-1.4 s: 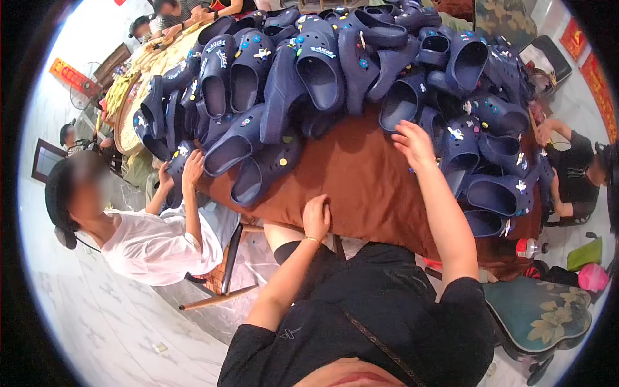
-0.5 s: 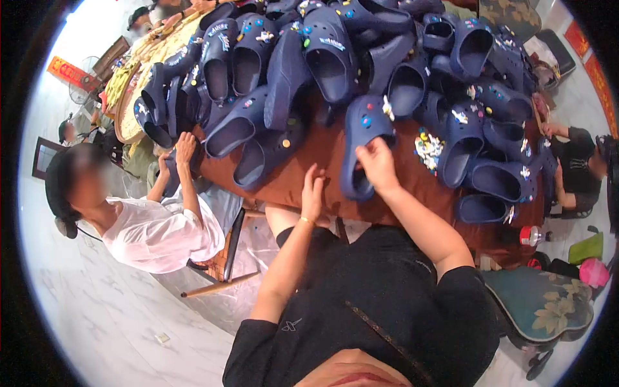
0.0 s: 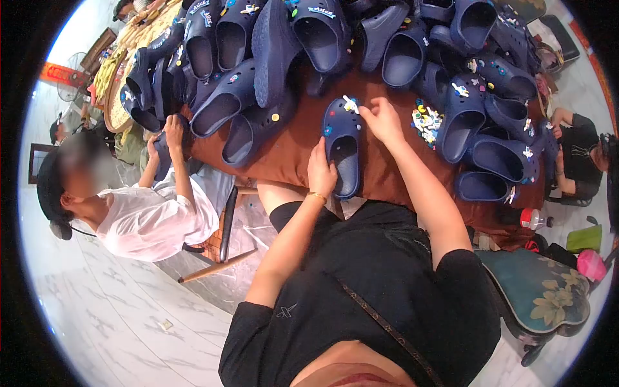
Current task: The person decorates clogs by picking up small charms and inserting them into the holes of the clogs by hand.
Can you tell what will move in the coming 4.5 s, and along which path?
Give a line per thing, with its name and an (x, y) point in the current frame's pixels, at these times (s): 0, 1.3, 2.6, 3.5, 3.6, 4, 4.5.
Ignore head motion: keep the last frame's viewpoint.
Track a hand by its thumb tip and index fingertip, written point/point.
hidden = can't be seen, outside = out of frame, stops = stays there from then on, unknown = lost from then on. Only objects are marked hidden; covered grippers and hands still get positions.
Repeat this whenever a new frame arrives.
white figure charm: hidden hidden hidden (407, 121) (405, 119) (405, 123) (382, 123)
left hand: (331, 163)/(321, 138) (333, 163)/(328, 139) (319, 157)/(316, 137) (337, 160)/(340, 156) (339, 166)/(341, 164) (342, 162)/(342, 157) (342, 162)/(340, 161)
right hand: (360, 108)/(374, 103) (335, 132)/(334, 129) (430, 104)/(437, 108) (402, 127)/(407, 117) (402, 124)/(409, 114) (409, 124)/(413, 114) (387, 118)/(387, 116)

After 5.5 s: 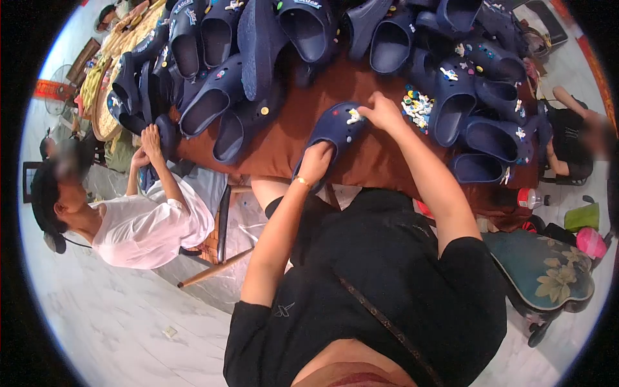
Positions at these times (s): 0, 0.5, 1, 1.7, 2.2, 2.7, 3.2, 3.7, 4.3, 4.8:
navy clog with white figure and red charms: (332, 140) (368, 121) (396, 107) (455, 66) stops
navy clog with small colorful charms: (259, 46) (259, 46) (259, 46) (248, 45) (333, 135) (338, 109) (467, 58) (491, 47) stops
navy clog with lettering and green charm: (308, 21) (308, 21) (308, 21) (308, 21) (308, 21) (308, 21) (308, 21) (300, 26) (316, 147) (313, 140)
white figure charm: (355, 116) (417, 93) (424, 62) (506, 40) (506, 40) (506, 40) hidden hidden hidden hidden
blue flower charm: hidden hidden hidden hidden hidden hidden hidden hidden (358, 117) (343, 106)
left hand: (331, 148)/(330, 146) (372, 154)/(358, 127) (400, 165)/(398, 133) (232, 85)/(213, 73) (288, 171)/(288, 152) (321, 153)/(313, 140) (298, 85)/(303, 88) (302, 72)/(301, 70) (277, 164)/(275, 156) (325, 142)/(322, 138)
right hand: (362, 110)/(372, 104) (352, 161)/(364, 141) (397, 136)/(405, 118) (475, 88)/(482, 87) (429, 95)/(430, 86) (354, 133)/(368, 114) (474, 89)/(495, 79) (500, 79)/(503, 78) (366, 108)/(367, 91) (348, 118)/(344, 96)

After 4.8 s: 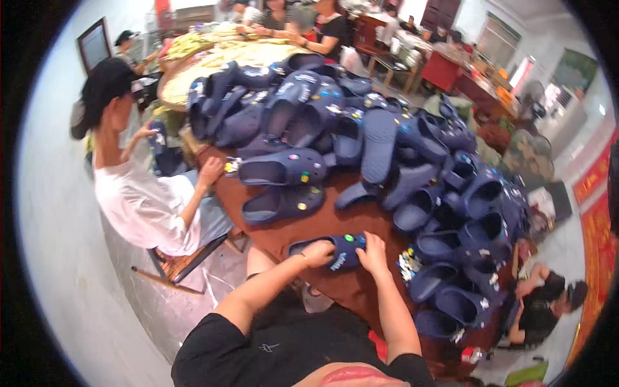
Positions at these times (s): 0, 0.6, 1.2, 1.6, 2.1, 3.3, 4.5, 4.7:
navy clog with lettering and green charm: (331, 253) (333, 249) (333, 251) (335, 249) (336, 248) (338, 250) (348, 254) (347, 254)
blue flower charm: (360, 239) (362, 244) (364, 249) (376, 248) hidden (366, 244) (369, 228) (370, 228)
left hand: (332, 257)/(331, 253) (334, 256)/(331, 251) (336, 252)/(333, 244) (334, 251)/(332, 245) (335, 250)/(333, 245) (334, 250)/(335, 245) (285, 192)/(282, 181) (280, 189)/(281, 179)
right hand: (359, 249)/(365, 232) (357, 246)/(360, 241) (366, 248)/(365, 242) (381, 240)/(375, 246) (366, 244)/(367, 244) (372, 257)/(375, 257) (344, 271)/(348, 270) (344, 272)/(348, 270)

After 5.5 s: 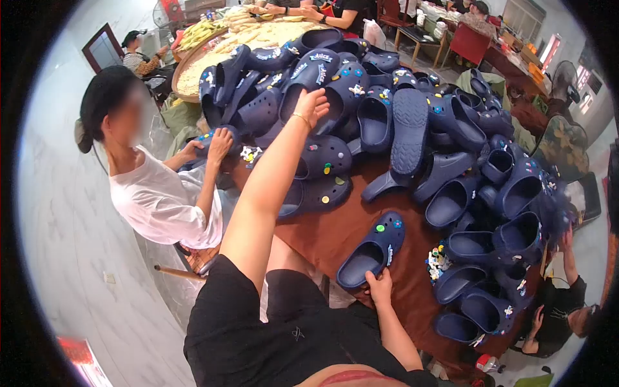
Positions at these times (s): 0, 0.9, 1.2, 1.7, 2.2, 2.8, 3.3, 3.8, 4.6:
navy clog with lettering and green charm: (372, 252) (372, 251) (375, 265) (532, 230) (539, 214) (510, 191) stops
navy clog with two lettering charms: (308, 85) (320, 78) (376, 186) (358, 240) (335, 241) stops
navy clog with astronaut and flower charms: (341, 98) (369, 104) (386, 235) (365, 275) (358, 267) (354, 272) (351, 270) stops
left hand: (321, 90)/(306, 91) (334, 74)/(346, 72) (328, 190)/(352, 191) (335, 244)/(348, 249) (350, 245)/(344, 244) (357, 263)/(352, 250) (357, 253)/(353, 243) stops
right hand: (368, 273)/(375, 267) (368, 273)/(375, 267) (384, 278)/(394, 267) (533, 250)/(532, 250) (544, 238)/(544, 238) (371, 224)/(375, 213) (368, 211)/(373, 213) (353, 217)/(357, 215) (344, 212)/(356, 213)

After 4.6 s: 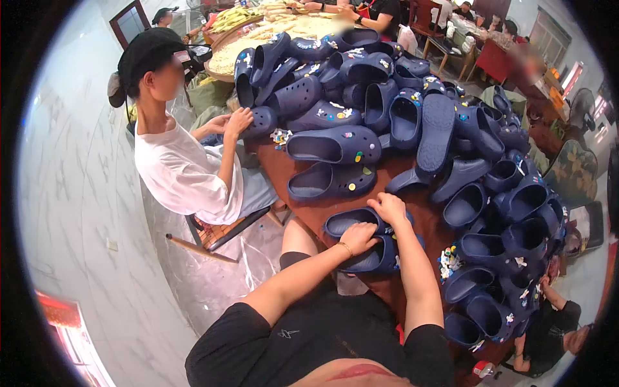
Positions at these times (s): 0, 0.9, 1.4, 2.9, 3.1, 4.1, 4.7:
navy clog with astronaut and flower charms: (372, 254) (383, 255) (386, 255) (386, 257) (387, 257) (383, 254) (382, 253)
right hand: (370, 200)/(380, 203) (392, 218)/(398, 222) (446, 237)/(449, 239) (391, 233)/(401, 236) (434, 235)/(436, 241) (422, 251)/(423, 256) (391, 267)/(401, 254)

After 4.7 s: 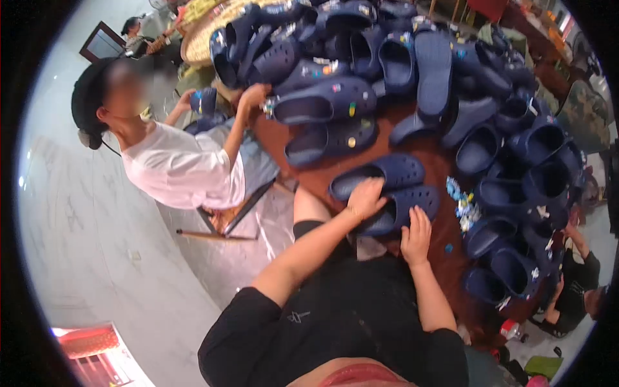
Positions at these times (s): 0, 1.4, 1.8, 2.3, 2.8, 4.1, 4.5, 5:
navy clog with two lettering charms: (377, 176) (363, 167) (374, 120) (369, 95) (374, 112) (377, 143) stops
navy clog with astronaut and flower charms: (395, 211) (382, 201) (405, 158) (400, 125) (410, 144) (394, 194) stops
left hand: (385, 198)/(381, 183) (373, 189)/(369, 181) (385, 148)/(378, 136) (377, 116)/(379, 108) (400, 138)/(398, 135) (414, 328)/(413, 319) (415, 344)/(404, 335) (418, 347)/(408, 338)
right hand: (405, 227)/(414, 210) (444, 223)/(452, 215) (422, 223)/(426, 216) (422, 223)/(426, 218) (421, 223)/(426, 217) (425, 219)/(428, 215) stops

